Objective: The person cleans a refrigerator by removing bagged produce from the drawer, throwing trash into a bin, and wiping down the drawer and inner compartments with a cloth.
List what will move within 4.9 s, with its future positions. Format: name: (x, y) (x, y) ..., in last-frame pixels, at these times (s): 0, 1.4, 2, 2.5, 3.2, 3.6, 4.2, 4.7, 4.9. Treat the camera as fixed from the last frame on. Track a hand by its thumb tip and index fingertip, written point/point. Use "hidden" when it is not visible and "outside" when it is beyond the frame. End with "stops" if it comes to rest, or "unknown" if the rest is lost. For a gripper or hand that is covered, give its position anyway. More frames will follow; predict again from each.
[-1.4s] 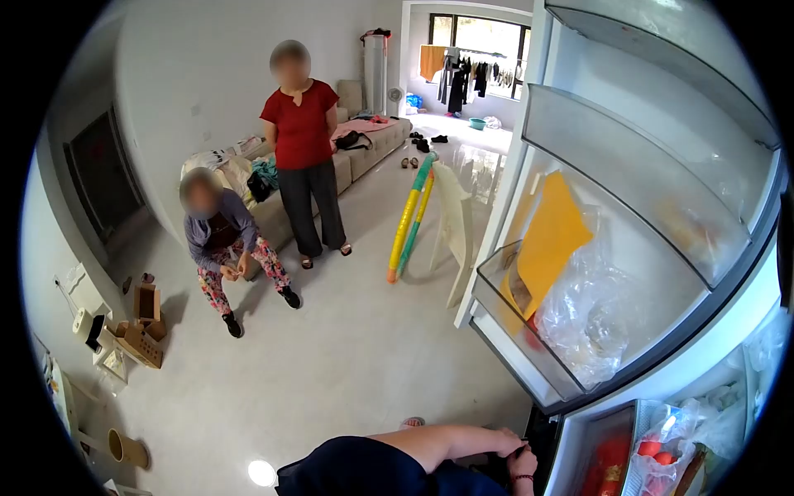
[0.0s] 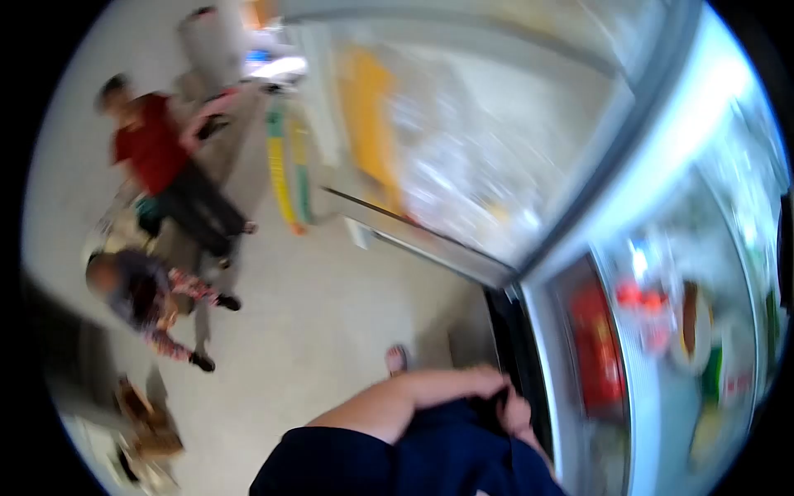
yellow and dark gray cleaning cloth: (499, 403) (522, 322) (541, 371) (548, 398) (534, 360) (527, 339) (517, 319) stops
left hand: (495, 392)/(504, 387) (526, 303)/(532, 288) (541, 371)/(555, 362) (534, 395)/(552, 383) (517, 359)/(535, 338) (504, 336)/(519, 318) (511, 314)/(515, 294) (528, 324)/(534, 300) (524, 321)/(531, 296)
right hand: (499, 398)/(508, 384) (520, 323)/(540, 302) (536, 373)/(551, 357) (529, 402)/(561, 385) (519, 363)/(549, 342) (510, 344)/(539, 321) (514, 321)/(537, 298) stops

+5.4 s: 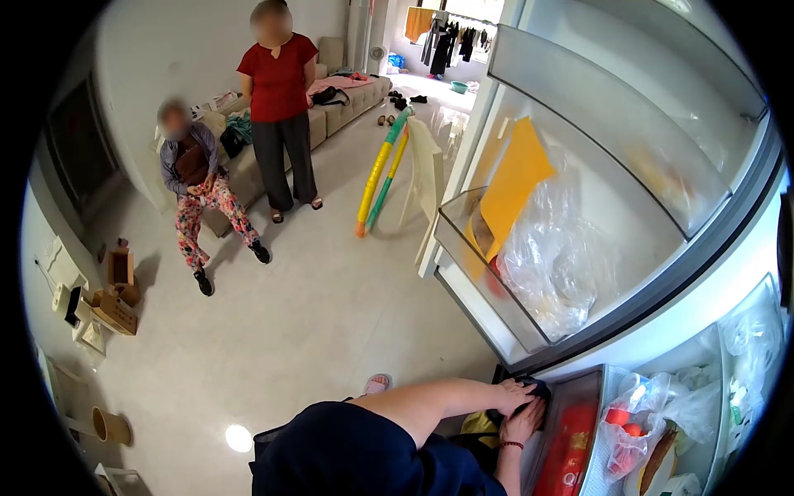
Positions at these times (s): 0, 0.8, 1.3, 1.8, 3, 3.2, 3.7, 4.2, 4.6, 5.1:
yellow and dark gray cleaning cloth: (511, 404) (514, 429) outside (528, 405) (523, 419) (518, 454) outside outside outside outside
left hand: (510, 413)/(532, 398) (499, 433)/(526, 427) outside (530, 401)/(547, 391) (512, 426)/(531, 421) (506, 447)/(528, 452) outside outside outside outside
right hand: (514, 409)/(540, 397) (495, 447)/(522, 441) outside (527, 410)/(545, 394) (518, 419)/(532, 413) (508, 455)/(527, 454) outside outside outside outside

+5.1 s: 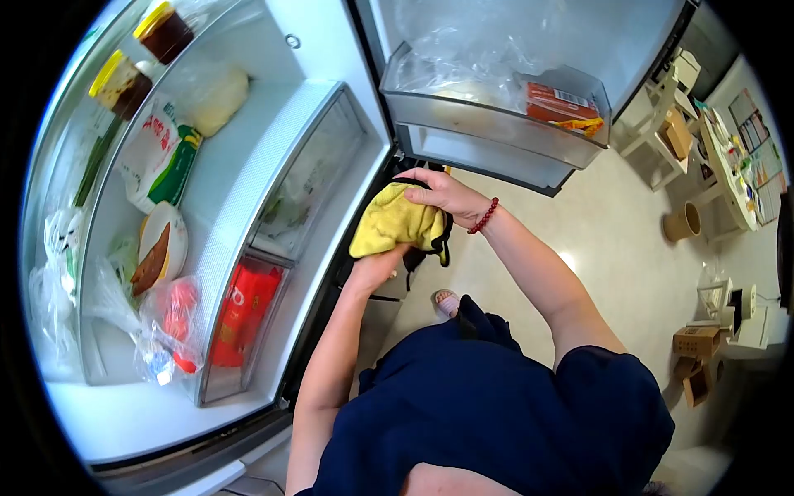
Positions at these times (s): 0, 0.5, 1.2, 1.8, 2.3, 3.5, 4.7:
yellow and dark gray cleaning cloth: (399, 223) (407, 226) (351, 244) (306, 328) (307, 361) stops
left hand: (405, 241)/(398, 218) (355, 229)/(370, 224) (324, 272)/(330, 269) (288, 364)/(297, 363) (267, 386)/(250, 395) (274, 369)/(265, 377) (304, 350)/(275, 353)
right hand: (406, 196)/(395, 184) (465, 186)/(445, 185) (347, 221)/(345, 200) (302, 323)/(292, 302) (292, 379)/(278, 372) (297, 376)/(265, 377) (306, 338)/(275, 348)

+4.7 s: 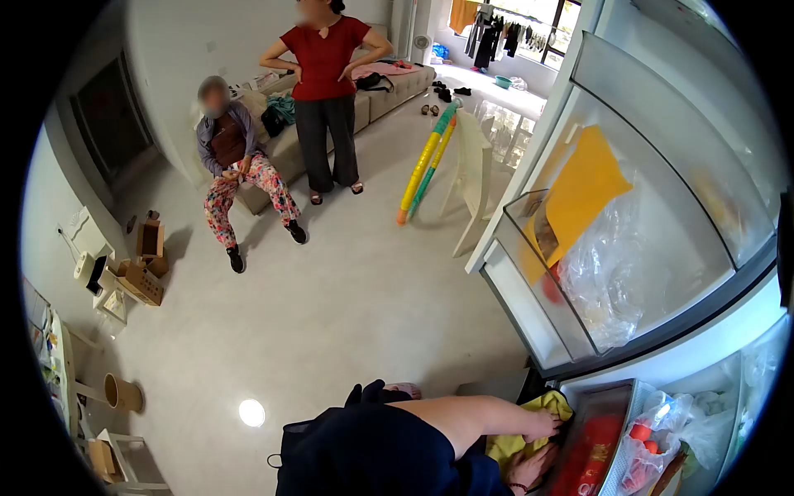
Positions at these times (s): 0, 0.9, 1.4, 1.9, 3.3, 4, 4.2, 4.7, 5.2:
yellow and dark gray cleaning cloth: (524, 436) (528, 440) (506, 495) (501, 494) (528, 435) (524, 436) (522, 443) (514, 467) (512, 470)
left hand: (527, 440)/(555, 430) (534, 441)/(559, 435) outside (508, 482)/(533, 484) (547, 430)/(570, 413) (546, 432)/(570, 415) (534, 444)/(561, 430) (516, 462)/(543, 463) (524, 456)/(541, 456)
right hand: (523, 455)/(553, 443) (522, 460)/(552, 455) outside outside (531, 447)/(561, 440) (537, 433)/(564, 428) (523, 453)/(553, 450) (502, 485)/(533, 485) (507, 489)/(532, 495)

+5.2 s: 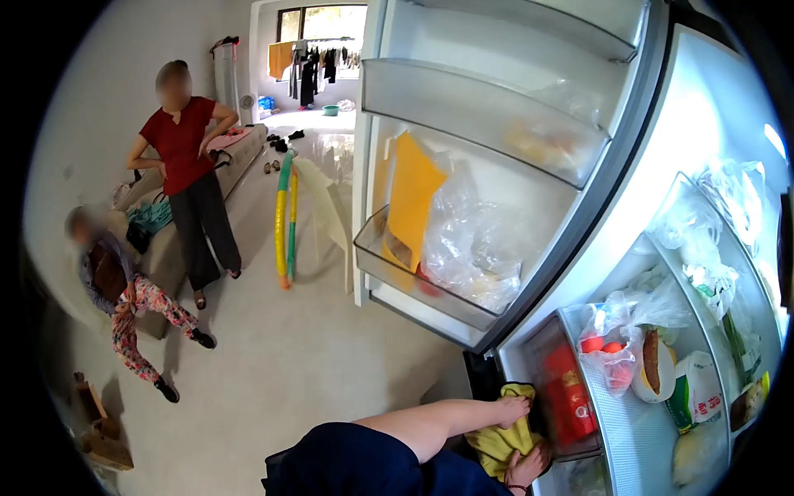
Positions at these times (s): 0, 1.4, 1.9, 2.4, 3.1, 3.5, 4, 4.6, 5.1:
yellow and dark gray cleaning cloth: (509, 436) (496, 404) (498, 408) (499, 426) (504, 437) (507, 430) (535, 454) (620, 465) outside
left hand: (508, 421)/(524, 411) (515, 376)/(519, 359) (514, 388)/(517, 373) (504, 420)/(517, 406) (504, 420)/(519, 406) (513, 414)/(521, 401) (547, 429)/(543, 427) (609, 460)/(631, 449) outside
right hand: (518, 453)/(543, 443) (501, 397)/(525, 387) (501, 412)/(527, 396) (503, 438)/(531, 424) (509, 442)/(535, 424) (518, 440)/(538, 425) (548, 473)/(553, 461) (604, 463)/(624, 455) outside

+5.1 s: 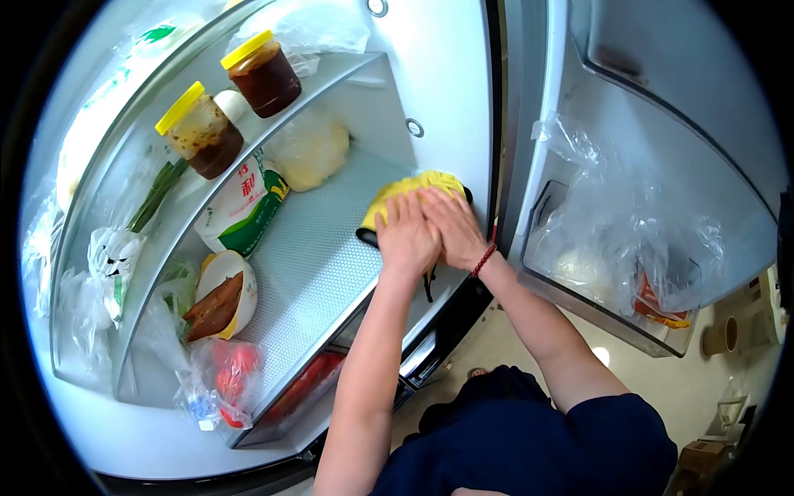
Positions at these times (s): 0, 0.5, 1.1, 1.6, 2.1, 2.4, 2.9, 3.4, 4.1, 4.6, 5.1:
yellow and dark gray cleaning cloth: (414, 208) (394, 232) (425, 190) (393, 154) (299, 295) (411, 303) (394, 365) (441, 305) (407, 343) (422, 324) (462, 354)
left hand: (427, 220)/(409, 193) (382, 260)/(368, 239) (365, 280)/(348, 261) (371, 274)/(353, 255) (311, 297)/(292, 278) (300, 326)/(297, 312) (307, 319)/(308, 309) (315, 323)/(315, 313) (317, 324)/(321, 315) (328, 322)/(328, 314) (421, 363)/(412, 353)
right hand: (430, 228)/(421, 200) (382, 236)/(384, 209) (414, 175)/(424, 173) (400, 156)/(400, 148) (319, 299)/(321, 287) (397, 277)/(393, 273) (404, 360)/(400, 356) (408, 325)/(426, 311) (400, 364)/(388, 359) (430, 285)/(412, 289) (471, 324)/(452, 333)

